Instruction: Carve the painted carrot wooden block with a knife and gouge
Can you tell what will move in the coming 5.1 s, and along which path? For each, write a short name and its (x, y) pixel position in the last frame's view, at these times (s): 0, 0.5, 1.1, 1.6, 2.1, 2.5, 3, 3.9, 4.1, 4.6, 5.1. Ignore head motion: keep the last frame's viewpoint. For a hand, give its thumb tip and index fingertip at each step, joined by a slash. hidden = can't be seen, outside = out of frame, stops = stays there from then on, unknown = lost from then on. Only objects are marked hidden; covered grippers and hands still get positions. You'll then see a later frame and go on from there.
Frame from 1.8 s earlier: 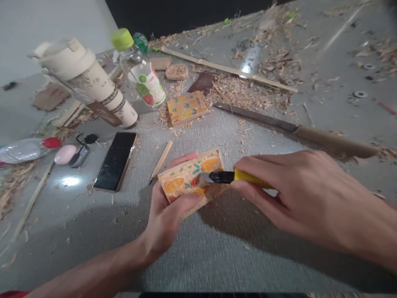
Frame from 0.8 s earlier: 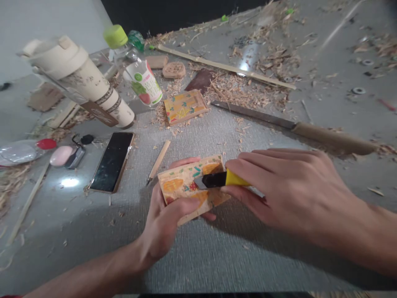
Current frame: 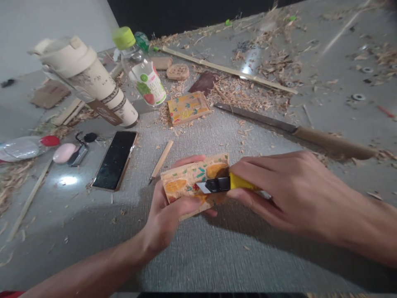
painted carrot wooden block: (195, 185) (199, 189) (199, 188) (198, 188) (199, 192) (199, 191) (200, 189) (200, 192) (200, 191) (198, 187) (196, 183)
yellow utility knife: (241, 183) (241, 181) (245, 176) (238, 178) (224, 183) (239, 193) (227, 182) (249, 198) (256, 202) (237, 192) (258, 172)
left hand: (206, 198)/(203, 159) (207, 197)/(206, 161) (206, 200)/(206, 161) (205, 198)/(206, 161) (207, 201)/(207, 166) (207, 200)/(205, 164) (205, 198)/(205, 161) (210, 203)/(208, 166) (210, 200)/(208, 164) (208, 197)/(205, 161) (200, 192)/(198, 156)
right hand: (232, 190)/(244, 189) (232, 184)/(245, 187) (241, 182)/(255, 189) (233, 181)/(249, 189) (229, 183)/(240, 198) (226, 181)/(242, 205) (233, 181)/(249, 200) unknown

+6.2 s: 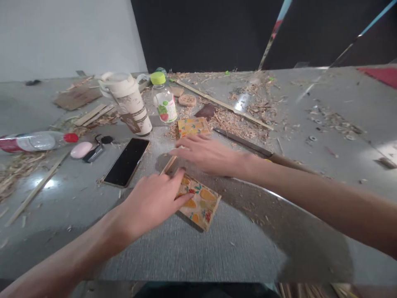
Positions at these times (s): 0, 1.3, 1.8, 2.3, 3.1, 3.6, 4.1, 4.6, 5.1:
painted carrot wooden block: (196, 200) (200, 208) (199, 209) (203, 212) (202, 213) (199, 211) (199, 209) (193, 186) (201, 198)
wooden-handled gouge: (169, 165) hidden (222, 200) (224, 198) (220, 199) (212, 205) (212, 207) (240, 184) (234, 191)
left hand: (189, 191)/(181, 172) (183, 218)/(193, 184) (185, 218)/(194, 189) (188, 232)/(193, 193) (181, 228)/(187, 201) (182, 221)/(190, 201) (183, 221)/(190, 201) (188, 197)/(184, 165) (194, 228)/(204, 175)

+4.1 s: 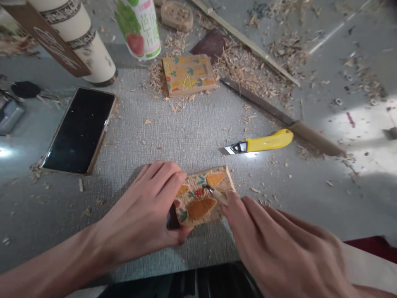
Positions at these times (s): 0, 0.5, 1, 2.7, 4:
painted carrot wooden block: (202, 197) (193, 170) (203, 184) stops
wooden-handled gouge: (222, 199) (269, 172) (256, 181) hidden (250, 187)
left hand: (181, 212)/(189, 189) (187, 186)/(179, 141) (194, 215)/(209, 154) (194, 213)/(202, 154) (193, 208)/(197, 154)
right hand: (250, 219)/(227, 206) (273, 178)/(261, 174) (257, 187)/(257, 192) unknown

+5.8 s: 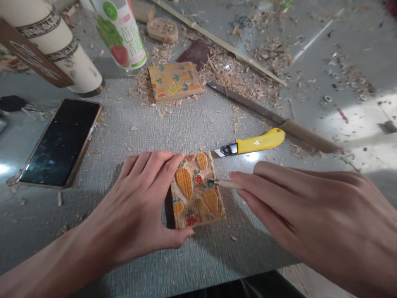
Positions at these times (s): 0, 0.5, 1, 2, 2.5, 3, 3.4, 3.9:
wooden-handled gouge: (234, 185) (227, 189) (221, 189) (214, 195) (219, 194) (241, 185) (234, 190) (247, 193)
right hand: (254, 194)/(233, 185) (261, 215)/(241, 210) (265, 213)/(248, 224) (232, 231)/(212, 227) (248, 238)/(221, 209) (263, 193)/(256, 197) (239, 194)/(254, 212) (241, 193)/(239, 198)

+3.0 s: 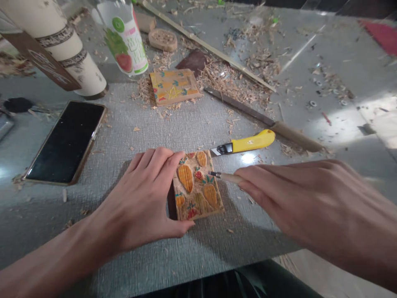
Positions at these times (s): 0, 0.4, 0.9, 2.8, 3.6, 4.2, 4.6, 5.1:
painted carrot wooden block: (196, 186) (197, 185) (197, 185) (193, 186) (190, 181) (189, 181) (192, 180) (192, 178)
wooden-handled gouge: (236, 180) (230, 185) (241, 187) (226, 174) (234, 167) (237, 176) (240, 166) (239, 176)
left hand: (184, 211)/(185, 157) (186, 213)/(187, 158) (186, 213)/(186, 157) (173, 210)/(192, 157) (172, 204)/(188, 151) (172, 206)/(188, 151) (176, 208)/(188, 148) (184, 207)/(188, 146)
right hand: (255, 185)/(249, 190) (233, 187)/(248, 205) (235, 186)/(234, 192) (246, 176)/(228, 179) (249, 168)/(234, 168) (244, 176)/(231, 177) (243, 166)/(238, 172) (242, 176)/(256, 188)

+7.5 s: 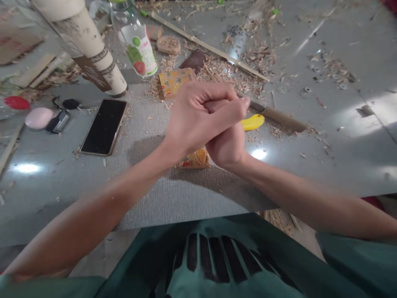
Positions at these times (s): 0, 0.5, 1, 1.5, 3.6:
painted carrot wooden block: (194, 159) (194, 159) (194, 159) (193, 146) (193, 149)
wooden-handled gouge: hidden hidden hidden (219, 119) (219, 146)
left hand: (249, 98)/(242, 123) (228, 115)/(218, 126) (229, 98)/(227, 100) (188, 168)/(194, 129) (188, 168)/(195, 130)

